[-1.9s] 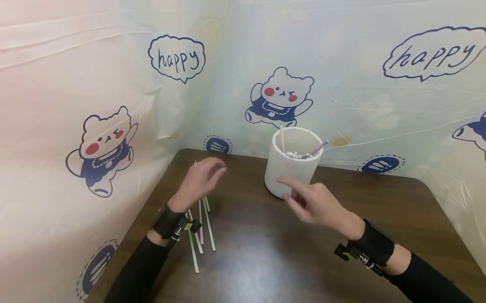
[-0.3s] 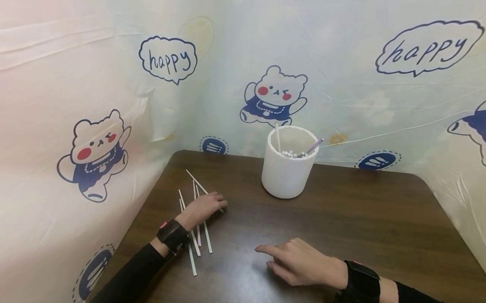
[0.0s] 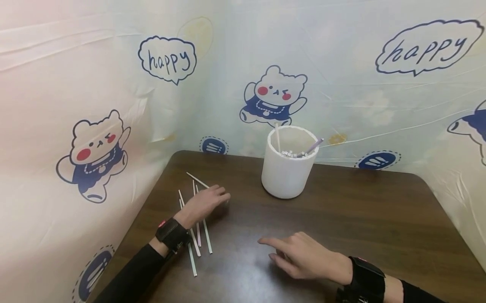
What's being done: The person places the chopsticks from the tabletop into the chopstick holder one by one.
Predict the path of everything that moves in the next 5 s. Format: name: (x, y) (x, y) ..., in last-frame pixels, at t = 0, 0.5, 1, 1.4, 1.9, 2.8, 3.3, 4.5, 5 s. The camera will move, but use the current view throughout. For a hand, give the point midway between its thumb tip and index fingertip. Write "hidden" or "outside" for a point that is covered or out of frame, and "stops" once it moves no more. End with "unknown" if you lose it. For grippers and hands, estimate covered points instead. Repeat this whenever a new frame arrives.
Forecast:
pale green chopstick: (207, 187) (218, 176) (255, 206) (267, 225) (273, 235) (287, 187) (309, 132) hidden hidden
left hand: (220, 200) (230, 194) (259, 245) (261, 277) (265, 290) (283, 204) (318, 121) (308, 145) (293, 155)
right hand: (263, 253) (272, 225) (270, 207) (272, 208) (273, 215) (288, 182) (300, 147) (297, 156) (293, 158)

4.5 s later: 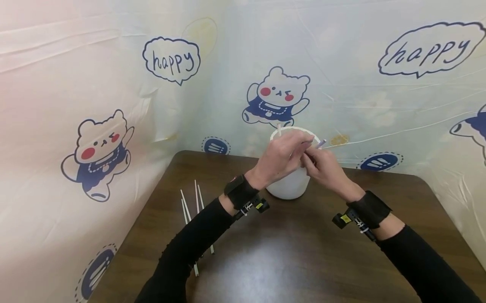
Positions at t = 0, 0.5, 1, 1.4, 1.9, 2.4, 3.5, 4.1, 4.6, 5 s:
pale green chopstick: (202, 202) (202, 202) (202, 202) (202, 202) (202, 202) (202, 202) (213, 211) (250, 223) (259, 255) (263, 248)
left hand: (311, 145) (295, 155) (293, 152) (251, 158) (215, 224) (210, 246) (235, 234) (259, 269) (251, 295) (256, 276)
right hand: (300, 157) (296, 158) (295, 163) (288, 179) (259, 231) (259, 246) (268, 231) (271, 209) (266, 234) (269, 232)

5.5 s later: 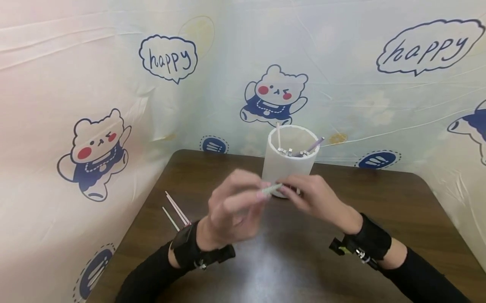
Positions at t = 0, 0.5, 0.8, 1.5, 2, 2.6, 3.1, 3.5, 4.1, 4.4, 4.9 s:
pale green chopstick: (270, 189) (296, 129) (296, 127) (301, 141) hidden hidden hidden hidden hidden hidden hidden
pink chopstick: (181, 214) (181, 214) (181, 214) (181, 214) (181, 214) (181, 214) (181, 214) (181, 214) (184, 216) (188, 209) (220, 205)
left hand: (265, 193) (297, 109) (304, 106) (306, 136) (297, 156) (284, 154) (213, 181) (199, 234) (206, 233) (211, 222) (238, 218)
right hand: (276, 189) (294, 150) (294, 151) (296, 153) (295, 157) (298, 161) (276, 211) (265, 239) (260, 256) (262, 252) (268, 221)

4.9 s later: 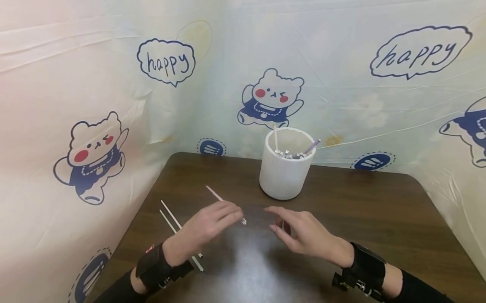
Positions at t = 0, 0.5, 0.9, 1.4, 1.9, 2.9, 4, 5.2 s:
pink chopstick: (223, 201) (267, 245) (270, 238) (287, 177) (304, 129) (300, 145) hidden hidden
left hand: (236, 220) (256, 285) (254, 272) (282, 178) (316, 108) (307, 129) (280, 160) (190, 246)
right hand: (267, 223) (264, 234) (268, 233) (283, 184) (298, 147) (295, 156) (296, 159) (264, 258)

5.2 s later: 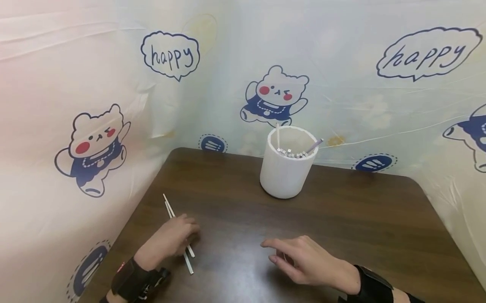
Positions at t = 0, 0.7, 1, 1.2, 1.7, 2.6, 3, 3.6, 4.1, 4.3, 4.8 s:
cream white chopstick: (173, 215) (177, 221) (191, 205) (210, 206) (254, 253) (271, 167) (288, 125) (295, 136) (299, 150) hidden hidden
left hand: (190, 243) (198, 243) (210, 222) (223, 224) (242, 273) (261, 166) (290, 110) (301, 115) (302, 147) (298, 153) (284, 156)
right hand: (265, 256) (264, 257) (268, 246) (269, 236) (262, 240) (281, 176) (292, 143) (294, 153) (295, 157) (294, 160) (303, 152)

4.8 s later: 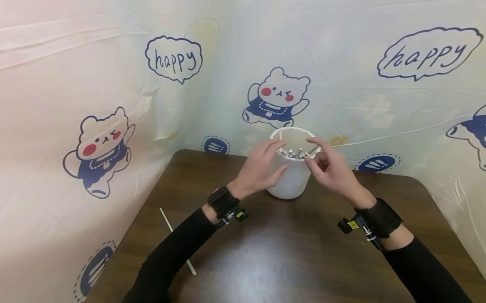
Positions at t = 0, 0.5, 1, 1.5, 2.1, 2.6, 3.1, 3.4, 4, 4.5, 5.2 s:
pale green chopstick: (171, 229) (171, 229) (171, 229) (174, 238) (187, 230) (213, 217) (255, 241) (262, 252) (281, 198) (312, 112) (313, 121)
left hand: (286, 157) (235, 228) (194, 265) (186, 273) (201, 264) (224, 246) (257, 286) (252, 292) (275, 208) (317, 80) (321, 93)
right hand: (304, 152) (280, 200) (263, 243) (265, 251) (267, 251) (275, 230) (271, 219) (271, 231) (284, 198) (308, 147) (308, 148)

